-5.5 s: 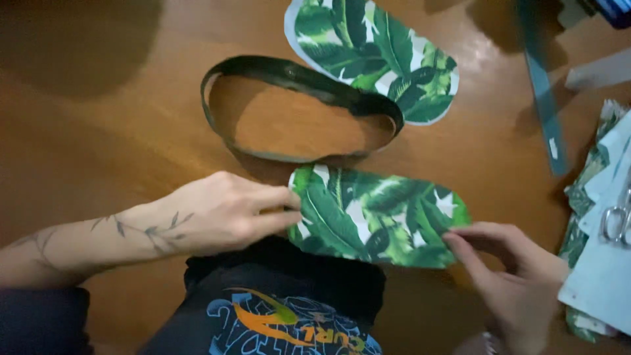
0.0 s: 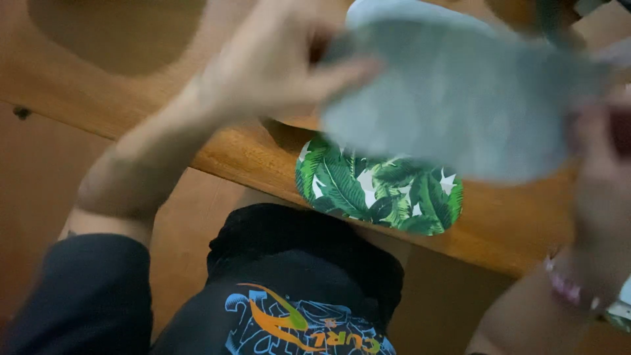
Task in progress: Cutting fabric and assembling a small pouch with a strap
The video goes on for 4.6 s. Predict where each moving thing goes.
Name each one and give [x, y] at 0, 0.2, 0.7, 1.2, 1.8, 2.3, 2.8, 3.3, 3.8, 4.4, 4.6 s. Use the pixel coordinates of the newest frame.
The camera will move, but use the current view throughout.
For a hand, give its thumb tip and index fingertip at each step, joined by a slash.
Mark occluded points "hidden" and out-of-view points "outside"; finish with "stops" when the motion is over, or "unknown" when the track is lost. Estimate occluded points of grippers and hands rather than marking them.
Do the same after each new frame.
leaf-print oval fabric piece with pale blue back: [454, 101] [397, 188] [381, 182] stops
left hand: [371, 96]/[301, 104] [330, 163]/[284, 171] [318, 160]/[292, 166] [317, 160]/[308, 137] [319, 159]/[313, 137] [321, 167]/[322, 156] [320, 211]/[321, 179] [317, 209]/[319, 180] [319, 208]/[318, 181] [318, 191]/[319, 179] [319, 190]/[318, 180]
right hand: [576, 119]/[576, 110] [482, 185]/[487, 185] [447, 187]/[458, 190] [448, 187]/[464, 175] [449, 186]/[460, 173] [472, 183]/[470, 182] [399, 238]/[427, 200] stops

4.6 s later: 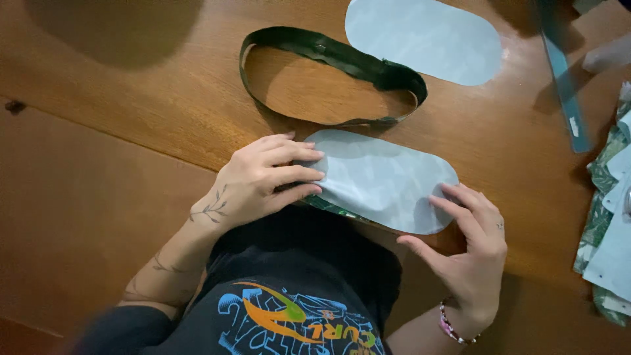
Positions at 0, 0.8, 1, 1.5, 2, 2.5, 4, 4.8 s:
left hand: [320, 188]/[318, 178] [319, 176]/[315, 170] [319, 169]/[317, 160] [315, 160]/[318, 158] stops
right hand: [398, 234]/[431, 199] [404, 231]/[434, 197] [404, 230]/[435, 195] [408, 229]/[437, 191] stops

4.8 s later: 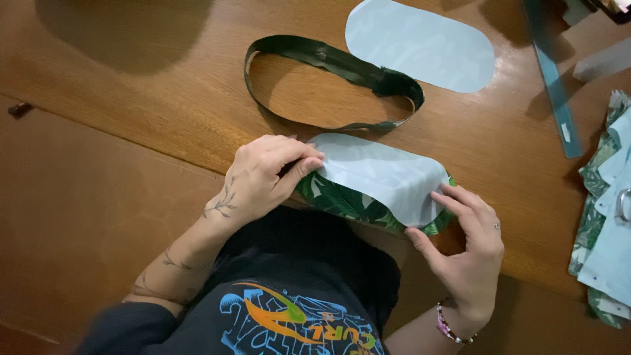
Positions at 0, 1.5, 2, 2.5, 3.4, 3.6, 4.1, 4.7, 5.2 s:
left hand: [320, 162]/[321, 161] [326, 177]/[315, 167] [326, 174]/[315, 167] [334, 199]/[321, 171] [335, 188]/[320, 174] [336, 189]/[321, 174] [336, 189]/[322, 173] [335, 185]/[323, 173] [333, 180]/[323, 174]
right hand: [408, 226]/[433, 196] [409, 226]/[434, 196] [410, 225]/[435, 196] [410, 225]/[435, 197] [388, 211]/[396, 201] [356, 222]/[365, 204] [397, 221]/[406, 204] [424, 210]/[429, 208] [425, 207]/[432, 209]

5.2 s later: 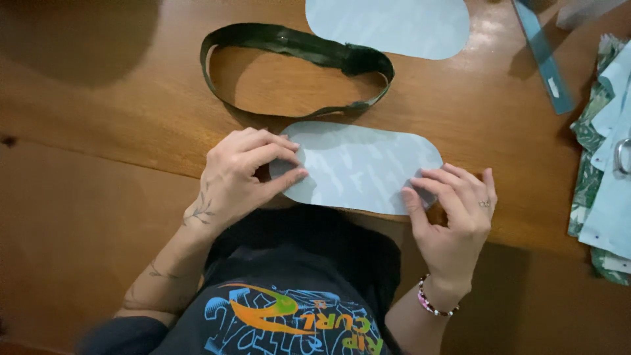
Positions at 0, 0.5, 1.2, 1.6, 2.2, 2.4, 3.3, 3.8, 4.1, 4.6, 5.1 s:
leaf-print oval fabric piece with pale blue back: [356, 168] [355, 170] [355, 170] [507, 137] [496, 117] stops
dark green fabric strap loop: [297, 71] [297, 71] [297, 71] [297, 71] [301, 65] [300, 74] [328, 101] [318, 112] [320, 122] [318, 123] [326, 130]
left hand: [307, 170]/[295, 164] [306, 168]/[294, 162] [305, 149]/[290, 139] [309, 151]/[294, 133] [353, 113]/[348, 97] [356, 116]/[360, 109] [355, 155]/[351, 150] [366, 145]/[370, 124] [363, 139]/[371, 133] [376, 158]/[371, 137] [381, 151]/[379, 136]
right hand: [407, 185]/[414, 186] [417, 173]/[429, 171] [410, 150]/[410, 142] [559, 153]/[569, 149] [397, 205]/[412, 179] [386, 201]/[396, 192] [385, 174]/[394, 168] [410, 154]/[421, 151] [410, 155]/[428, 153] [412, 151]/[430, 152] [416, 154]/[437, 155]

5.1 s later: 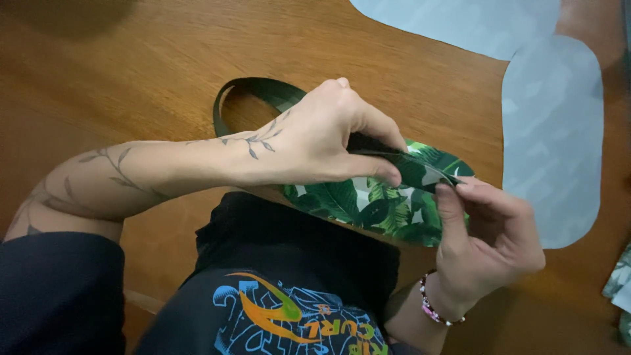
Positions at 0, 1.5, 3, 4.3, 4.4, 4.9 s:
leaf-print oval fabric piece: [377, 195] [377, 195] [377, 195] [377, 195] [377, 195] [395, 193]
dark green fabric strap loop: [340, 136] [314, 122] [304, 248] [308, 240] [297, 241] [264, 208]
left hand: [403, 181]/[404, 160] [388, 182]/[401, 176] [304, 243]/[332, 211] [316, 240]/[305, 260] [305, 239]/[300, 263] [273, 187]/[306, 165]
right hand: [444, 181]/[469, 188] [448, 195]/[448, 208] [342, 251]/[316, 253] [443, 188]/[463, 175] [433, 185]/[472, 165] [465, 187]/[480, 177]

